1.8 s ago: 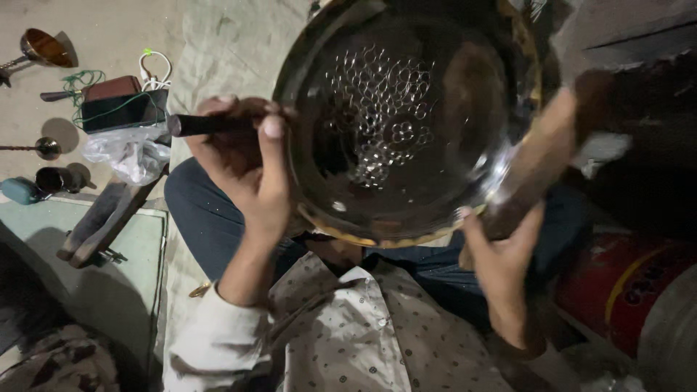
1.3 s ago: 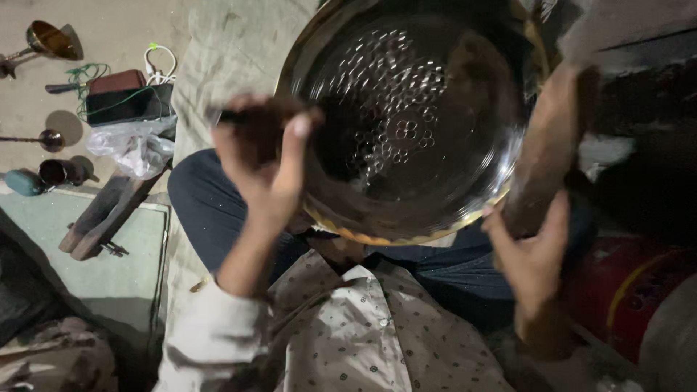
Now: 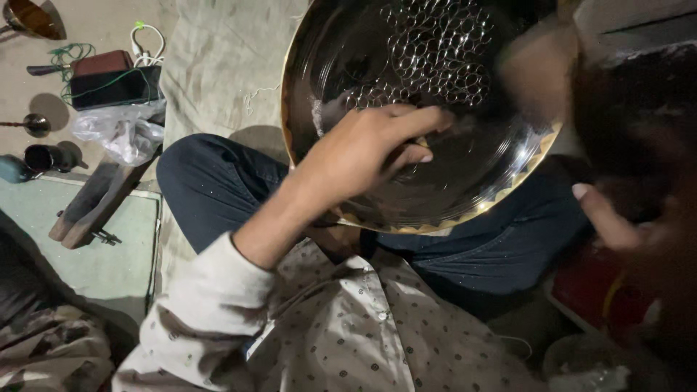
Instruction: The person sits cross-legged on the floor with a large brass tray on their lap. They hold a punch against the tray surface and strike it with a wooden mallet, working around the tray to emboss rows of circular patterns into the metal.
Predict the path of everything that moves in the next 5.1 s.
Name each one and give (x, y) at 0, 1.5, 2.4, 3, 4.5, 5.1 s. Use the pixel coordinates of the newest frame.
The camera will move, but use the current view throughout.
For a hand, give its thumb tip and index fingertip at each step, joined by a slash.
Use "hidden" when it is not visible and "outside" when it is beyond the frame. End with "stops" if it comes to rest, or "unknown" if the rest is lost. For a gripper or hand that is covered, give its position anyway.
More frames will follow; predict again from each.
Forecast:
metal punch: (446, 128) (475, 176) (479, 169) (448, 129) (417, 126) (470, 168)
wooden mallet stick: (577, 98) (521, 244) (611, 231) (548, 162) (528, 97) (571, 226)
left hand: (433, 155)/(448, 121) (447, 182)/(494, 167) (450, 178)/(494, 151) (439, 160)/(451, 122) (424, 151)/(418, 105) (451, 170)/(495, 150)
right hand: (575, 191)/(604, 171) (467, 291)/(491, 273) (533, 259)/(572, 242) (571, 225)/(585, 209) (578, 177)/(584, 132) (534, 276)/(575, 240)

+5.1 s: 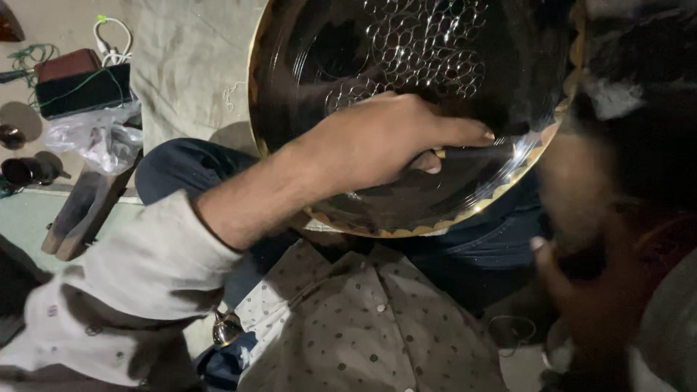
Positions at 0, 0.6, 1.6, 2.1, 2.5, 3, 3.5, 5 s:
metal punch: (468, 151) (465, 188) (458, 180) (452, 183) (455, 178) (449, 142) (419, 118) (438, 122)
wooden mallet stick: (575, 201) (510, 247) (515, 236) (542, 246) (508, 229) (619, 196) (541, 107) (637, 137)
left hand: (448, 155)/(494, 131) (438, 175)/(487, 174) (426, 179)/(472, 169) (416, 166)/(459, 171) (421, 173)/(469, 162) (423, 158)/(453, 124) (407, 147)/(417, 103) (422, 152)/(441, 103)
right hand: (537, 254)/(579, 216) (473, 278)/(493, 276) (449, 285)/(505, 255) (457, 272)/(494, 260) (475, 270)/(505, 257) (522, 241)/(556, 215) (572, 183)/(592, 154) (575, 214)/(588, 170)

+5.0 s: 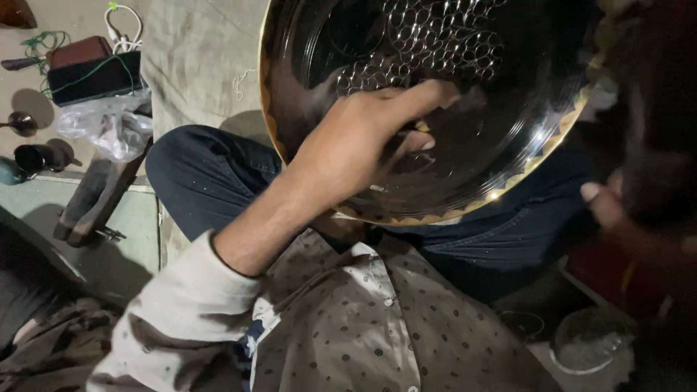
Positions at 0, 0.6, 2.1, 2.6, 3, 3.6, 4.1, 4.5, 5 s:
metal punch: (449, 111) (467, 151) (431, 100) (435, 106) (409, 103) (366, 124) (365, 117) (369, 122) (402, 119)
wooden mallet stick: (653, 131) (639, 266) (561, 148) (589, 50) (571, 44) (488, 60) (518, 40) (496, 48) (522, 81)
left hand: (432, 142)/(453, 92) (440, 164)/(484, 136) (429, 139)/(436, 74) (426, 138)/(436, 80) (413, 133)/(406, 84) (393, 141)/(370, 119) (397, 134)/(361, 100) (400, 137)/(369, 106) (420, 141)/(409, 93)
right hand: (587, 209)/(601, 165) (541, 261)/(570, 262) (521, 223)/(558, 182) (596, 149)/(621, 155) (591, 126)/(614, 126) (581, 130)/(602, 125) (588, 138)/(608, 126) (585, 141)/(603, 125) (588, 156)/(604, 134)

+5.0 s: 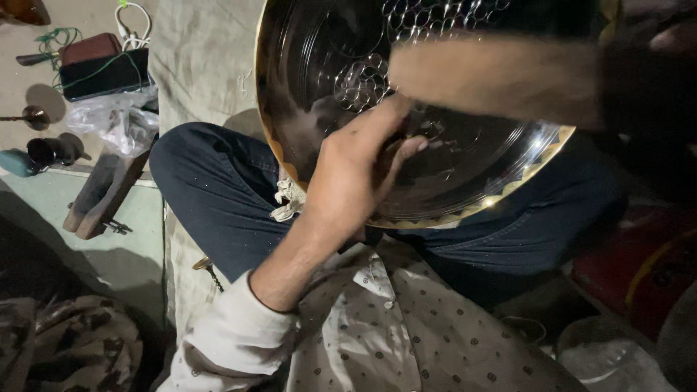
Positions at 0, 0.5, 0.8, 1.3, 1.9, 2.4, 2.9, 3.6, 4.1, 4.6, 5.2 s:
metal punch: (405, 120) (454, 127) (470, 153) (467, 186) (447, 72) (497, 152) (490, 159) (483, 119) (463, 98) (429, 102) (434, 97)
wooden mallet stick: (534, 83) (581, 155) (657, 203) (579, 256) (623, 152) (582, 213) (605, 227) (572, 156) (682, 111) (563, 89) (567, 68)
left hand: (423, 142)/(413, 94) (428, 152)/(470, 108) (440, 156)/(492, 138) (438, 166)/(476, 177) (429, 119)/(446, 54) (458, 154)/(514, 136) (453, 147)/(503, 148) (459, 133)/(497, 95) (446, 132)/(459, 86) (431, 131)/(424, 92) (436, 129)/(429, 83)
right hand: (599, 160)/(617, 139) (596, 209)/(613, 182) (564, 238)/(590, 207) (496, 265)/(523, 262) (506, 190)/(587, 165) (476, 260)/(513, 249) (489, 243)/(508, 243) (559, 217)/(616, 185) (590, 172)/(622, 148) (610, 119)/(629, 110) (616, 123)/(636, 108)

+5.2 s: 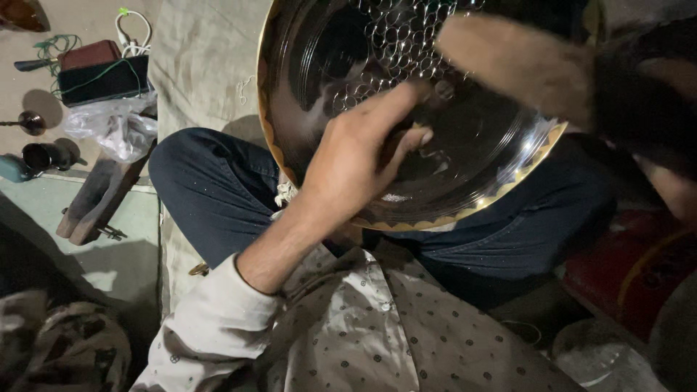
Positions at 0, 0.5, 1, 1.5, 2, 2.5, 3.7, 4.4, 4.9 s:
metal punch: (429, 105) (444, 99) (429, 107) (390, 93) (379, 109) (420, 102) (491, 150) (460, 92) (387, 119)
wooden mallet stick: (555, 78) (664, 82) (562, 59) (556, 59) (664, 54) (534, 45) (558, 200) (599, 71) (505, 54)
left hand: (431, 136)/(424, 91) (437, 135)/(441, 86) (430, 138)/(425, 92) (411, 117)/(376, 73) (413, 121)/(379, 95) (433, 126)/(422, 79) (455, 147)/(508, 132) (446, 126)/(454, 79) (416, 128)/(396, 109)
right hand: (603, 131)/(622, 117) (593, 134)/(616, 108) (588, 122)/(615, 89) (595, 127)/(621, 92) (588, 140)/(613, 104) (592, 163)/(618, 128) (496, 239)/(562, 212) (595, 175)/(626, 138) (604, 123)/(625, 89)

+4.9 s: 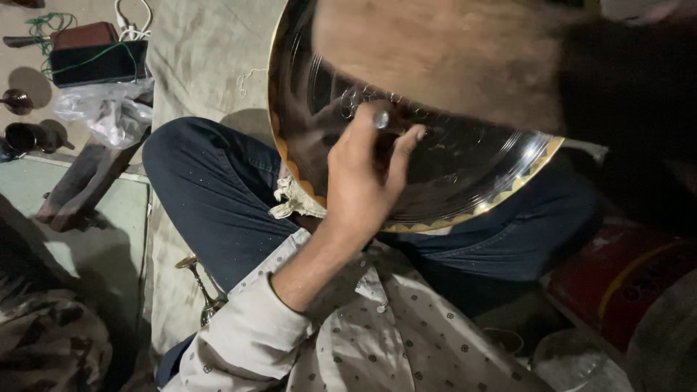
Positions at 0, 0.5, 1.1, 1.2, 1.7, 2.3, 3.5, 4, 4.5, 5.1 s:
metal punch: (386, 122) (391, 101) (399, 70) (465, 91) (479, 155) (470, 123) (465, 129) (476, 139) (472, 176) (460, 124)
wooden mallet stick: (501, 68) (446, 116) (554, 101) (607, 139) (591, 237) (625, 204) (588, 148) (631, 192) (595, 241) (632, 171)
left hand: (414, 133)/(395, 113) (398, 145)/(391, 128) (423, 113)/(399, 60) (445, 130)/(455, 81) (446, 160)/(493, 138) (441, 139)/(463, 109) (445, 151)/(469, 113) (449, 148)/(486, 119) (443, 153)/(481, 157) (432, 147)/(451, 112)
right hand: (591, 140)/(612, 110) (584, 136)/(606, 107) (595, 174)/(625, 138) (575, 215)/(609, 180) (501, 239)/(522, 231) (564, 229)/(602, 195) (562, 235)/(603, 191) (545, 232)/(582, 214) (495, 256)/(524, 249) (562, 218)/(586, 197)

